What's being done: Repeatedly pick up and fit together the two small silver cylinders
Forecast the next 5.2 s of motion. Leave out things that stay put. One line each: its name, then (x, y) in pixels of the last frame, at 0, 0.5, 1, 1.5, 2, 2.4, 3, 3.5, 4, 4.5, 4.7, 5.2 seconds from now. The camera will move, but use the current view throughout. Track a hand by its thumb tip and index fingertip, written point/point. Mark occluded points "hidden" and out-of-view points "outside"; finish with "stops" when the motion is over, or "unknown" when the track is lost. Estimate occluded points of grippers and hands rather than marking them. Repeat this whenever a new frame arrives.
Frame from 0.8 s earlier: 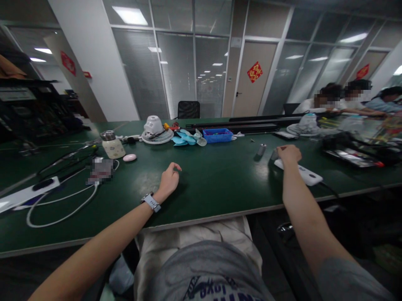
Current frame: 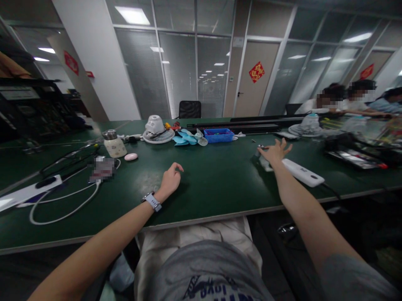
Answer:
small silver cylinder: (259, 152) (204, 167) (192, 178) (191, 177) (245, 152) (264, 153) stops
tiny dark metal insert: hidden hidden hidden hidden hidden hidden (188, 177) (235, 136) (268, 146) hidden hidden hidden
left hand: (177, 176)/(182, 171) (184, 172)/(187, 167) (191, 168)/(184, 162) (188, 179)/(188, 168) (191, 178)/(189, 167) (192, 177)/(190, 168) (175, 169)/(178, 167) (176, 171)/(179, 169) stops
right hand: (258, 148)/(264, 150) (205, 168)/(208, 164) (192, 184)/(194, 174) (191, 184)/(188, 174) (241, 151)/(243, 148) (265, 148)/(270, 147) (191, 181)/(188, 176) (237, 142)/(235, 142) (270, 142)/(270, 146) stops

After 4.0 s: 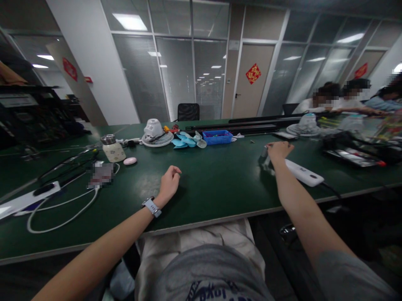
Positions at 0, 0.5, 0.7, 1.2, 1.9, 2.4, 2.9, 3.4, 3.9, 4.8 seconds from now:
small silver cylinder: hidden hidden hidden hidden (193, 177) (192, 179) (231, 163) (276, 158) stops
tiny dark metal insert: hidden hidden hidden hidden hidden hidden (188, 181) (188, 181) (188, 181) (282, 149)
left hand: (177, 175)/(179, 173) (177, 176)/(180, 173) (177, 176)/(180, 173) (177, 176)/(180, 174) (192, 174)/(188, 167) (188, 181)/(185, 172) (180, 171)/(180, 167) (180, 173)/(181, 169) (173, 174)/(176, 170) (175, 176)/(179, 173)

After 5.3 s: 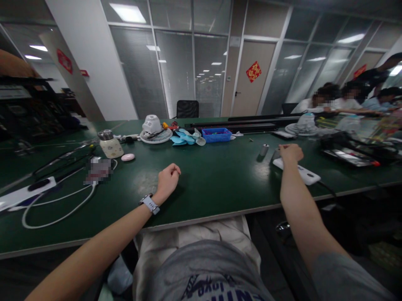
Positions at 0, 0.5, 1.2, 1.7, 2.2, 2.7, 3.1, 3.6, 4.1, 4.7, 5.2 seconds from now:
small silver cylinder: (264, 150) (264, 151) (205, 165) (192, 177) (199, 172) (266, 152) stops
tiny dark metal insert: hidden hidden hidden hidden hidden hidden (189, 179) (199, 167) (269, 145) hidden hidden
left hand: (176, 173)/(180, 174) (176, 173)/(180, 175) (185, 169)/(186, 167) (194, 171)/(186, 162) (190, 180)/(187, 170) (190, 178)/(187, 168) (163, 159)/(170, 170) (166, 159)/(172, 171) (173, 163)/(173, 170) stops
right hand: (281, 147)/(282, 148) (264, 145)/(273, 145) (205, 166)/(208, 162) (190, 183)/(196, 175) (198, 175)/(203, 170) (263, 148)/(274, 149) (227, 148)/(229, 143) (203, 165)/(202, 164) (272, 144)/(274, 146) (271, 145)/(273, 147) (274, 149)/(280, 148)

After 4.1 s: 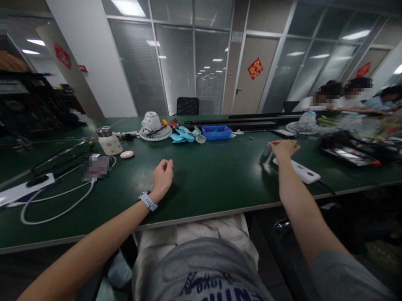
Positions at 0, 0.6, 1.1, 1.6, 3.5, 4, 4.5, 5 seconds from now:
left hand: (172, 160)/(172, 168) (173, 161)/(173, 169) (173, 160)/(173, 168) (173, 161)/(173, 168) (180, 164)/(182, 168) (179, 163)/(179, 168) stops

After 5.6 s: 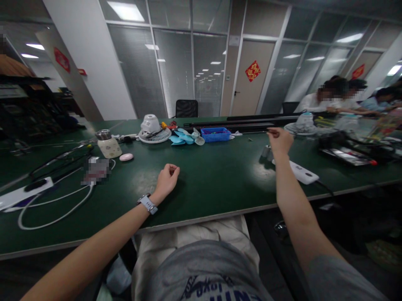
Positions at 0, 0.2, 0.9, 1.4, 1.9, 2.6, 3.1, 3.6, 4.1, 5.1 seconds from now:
small silver cylinder: (265, 152) (265, 152) (265, 152) (265, 153) (250, 151) (190, 175) (190, 175) (220, 158) (261, 153) (262, 152)
tiny dark metal insert: (268, 130) (276, 144) hidden hidden hidden hidden hidden hidden hidden hidden
tiny dark metal insert: hidden hidden hidden hidden hidden hidden hidden (185, 178) (185, 178) (211, 152)
left hand: (179, 168)/(177, 170) (179, 168)/(177, 170) (179, 169)/(177, 170) (179, 169)/(177, 170) (179, 169)/(177, 170) (193, 172)/(187, 161) (185, 176)/(181, 169) (177, 167)/(177, 165) (179, 169)/(179, 168) (172, 168)/(179, 175)
right hand: (267, 134)/(266, 129) (277, 145)/(277, 141) (273, 147)/(272, 142) (263, 147)/(271, 144) (246, 145)/(252, 141) (189, 180)/(187, 162) (188, 180)/(187, 165) (219, 157)/(219, 153) (259, 146)/(266, 147) (213, 154)/(210, 152)

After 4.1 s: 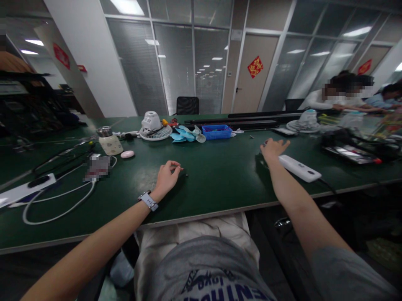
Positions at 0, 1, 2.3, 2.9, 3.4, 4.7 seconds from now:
small silver cylinder: (274, 153) (274, 153) (271, 154) (199, 167) (193, 174) (273, 153)
tiny dark metal insert: (187, 175) (212, 149) hidden hidden hidden hidden
left hand: (180, 167)/(180, 165) (173, 165)/(180, 172) (175, 166)/(181, 173) (182, 167)/(187, 167) (189, 166)/(189, 166) (175, 161)/(176, 164)
right hand: (261, 143)/(269, 145) (215, 151)/(212, 149) (268, 155)/(271, 149) (194, 176)/(192, 165) (188, 185)/(186, 160) (268, 150)/(275, 146)

